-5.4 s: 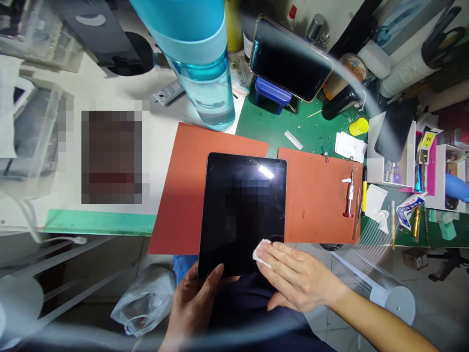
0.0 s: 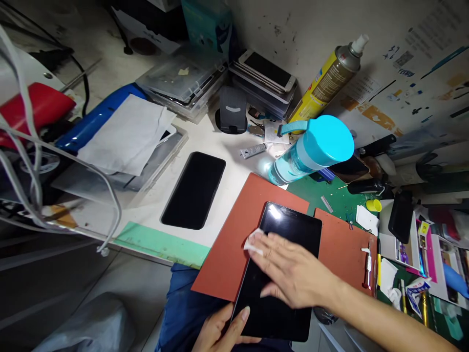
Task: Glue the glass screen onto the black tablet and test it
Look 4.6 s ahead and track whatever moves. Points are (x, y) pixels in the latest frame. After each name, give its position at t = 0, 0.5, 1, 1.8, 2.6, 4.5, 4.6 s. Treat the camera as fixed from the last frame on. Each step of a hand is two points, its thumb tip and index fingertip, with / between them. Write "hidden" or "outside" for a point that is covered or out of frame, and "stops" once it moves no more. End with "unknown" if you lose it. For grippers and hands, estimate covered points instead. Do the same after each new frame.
small white cleaning wipe: (254, 242) (251, 256) (257, 227) (248, 261) (283, 279) (363, 147) (369, 147)
right hand: (260, 283)/(251, 240) (258, 299)/(247, 257) (258, 294)/(249, 248) (252, 340)/(240, 286) (295, 285)/(289, 266) (357, 143)/(357, 145) (373, 143)/(367, 145)

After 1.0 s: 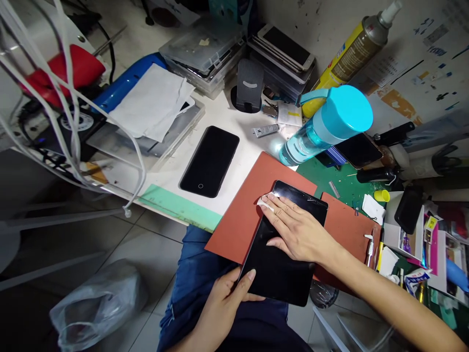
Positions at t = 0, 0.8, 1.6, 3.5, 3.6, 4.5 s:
black tablet: (284, 243) (284, 240) (282, 246) hidden hidden (269, 249)
small white cleaning wipe: (265, 202) (255, 232) (289, 245) (377, 134) (383, 134) (266, 190)
left hand: (256, 271)/(255, 288) (264, 296)/(264, 283) (276, 284)/(283, 287) unknown
right hand: (263, 260)/(257, 219) (256, 297)/(247, 251) (301, 248)/(294, 235) (372, 131)/(371, 133) (388, 130)/(382, 132) (275, 204)/(254, 199)

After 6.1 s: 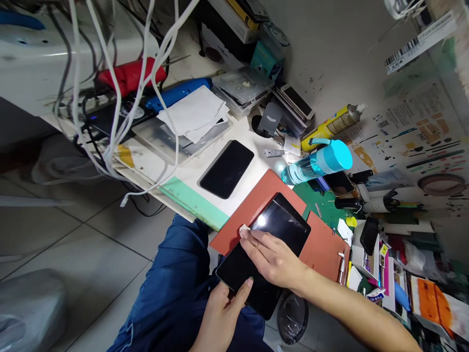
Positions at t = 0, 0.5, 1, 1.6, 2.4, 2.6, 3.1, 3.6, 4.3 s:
small white cleaning wipe: (244, 231) (244, 226) (219, 263) (216, 269) (239, 236) (215, 272) (249, 222) (230, 251) (250, 224)
left hand: (255, 277)/(251, 284) (254, 279)/(246, 295) (253, 281)/(250, 287) (252, 281)/(251, 285) (252, 279)/(248, 289) (253, 282)/(248, 289) (253, 277)/(244, 292) (253, 277)/(246, 293) (254, 276)/(238, 299)
right hand: (259, 233)/(247, 219) (251, 253)/(236, 236) (240, 273)/(221, 258) (242, 280)/(220, 270) (248, 271)/(228, 256) (243, 282)/(223, 268) (256, 251)/(238, 237) (252, 259)/(237, 244) (265, 233)/(251, 221)

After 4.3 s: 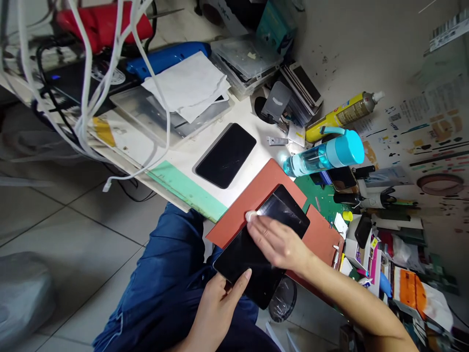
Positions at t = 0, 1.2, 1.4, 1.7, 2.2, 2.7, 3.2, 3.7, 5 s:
small white cleaning wipe: (251, 216) (279, 179) (259, 201) (271, 193) (261, 201) (213, 264) (221, 282) (215, 270) (257, 304)
left hand: (253, 268)/(235, 291) (252, 270)/(232, 294) (251, 269)/(240, 288) (253, 269)/(238, 289) (254, 270)/(239, 289) (251, 289)/(248, 285) (222, 313)/(231, 300) (217, 292)/(226, 296) (219, 279)/(232, 287)
right hand: (265, 226)/(252, 213) (286, 192)/(278, 174) (266, 222)/(254, 206) (273, 213)/(264, 196) (263, 227)/(249, 212) (233, 277)/(214, 279) (229, 281)/(210, 280) (229, 279)/(218, 285) (258, 300)/(251, 306)

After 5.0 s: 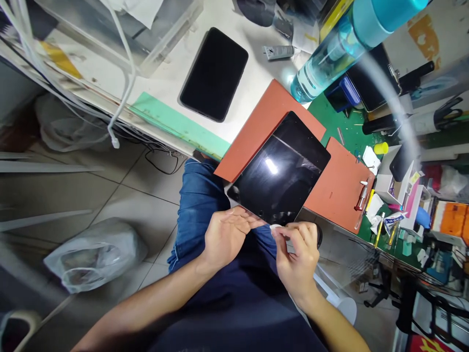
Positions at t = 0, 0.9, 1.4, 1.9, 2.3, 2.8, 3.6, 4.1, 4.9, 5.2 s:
small white cleaning wipe: (275, 228) (262, 218) (283, 232) (272, 224) (275, 226) (273, 225) (279, 228) (285, 232) (273, 226) (272, 225)
right hand: (276, 226)/(269, 229) (275, 226)/(269, 230) (284, 231)/(278, 234) (281, 229)/(277, 234) (281, 226)/(277, 232) (282, 226)/(278, 233) (283, 228)/(279, 234) (290, 234)/(283, 233) (281, 227)/(278, 234) (281, 227)/(277, 233)

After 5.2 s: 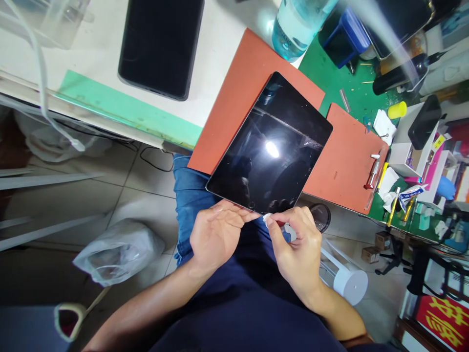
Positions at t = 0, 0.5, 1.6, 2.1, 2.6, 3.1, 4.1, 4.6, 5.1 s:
black tablet: (270, 147) (270, 148) (267, 149) (262, 152) (257, 156) (253, 157) (252, 156) (252, 158) hidden
small white cleaning wipe: (267, 218) (275, 222) (245, 214) (204, 158) (193, 197) (207, 170) (210, 175) (217, 153) (204, 179)
left hand: (225, 206)/(242, 214) (224, 206)/(244, 212) (215, 198)/(244, 209) (207, 197)/(239, 202) (204, 195)/(229, 206) (197, 195)/(234, 207) (196, 193)/(236, 203) (196, 192)/(239, 202) unknown
right hand: (278, 219)/(273, 227) (278, 219)/(274, 226) (253, 208)/(239, 209) (213, 156)/(205, 163) (213, 203)/(178, 200) (216, 197)/(184, 192) (217, 196)/(206, 187) (219, 191)/(207, 183) (213, 200)/(204, 194)

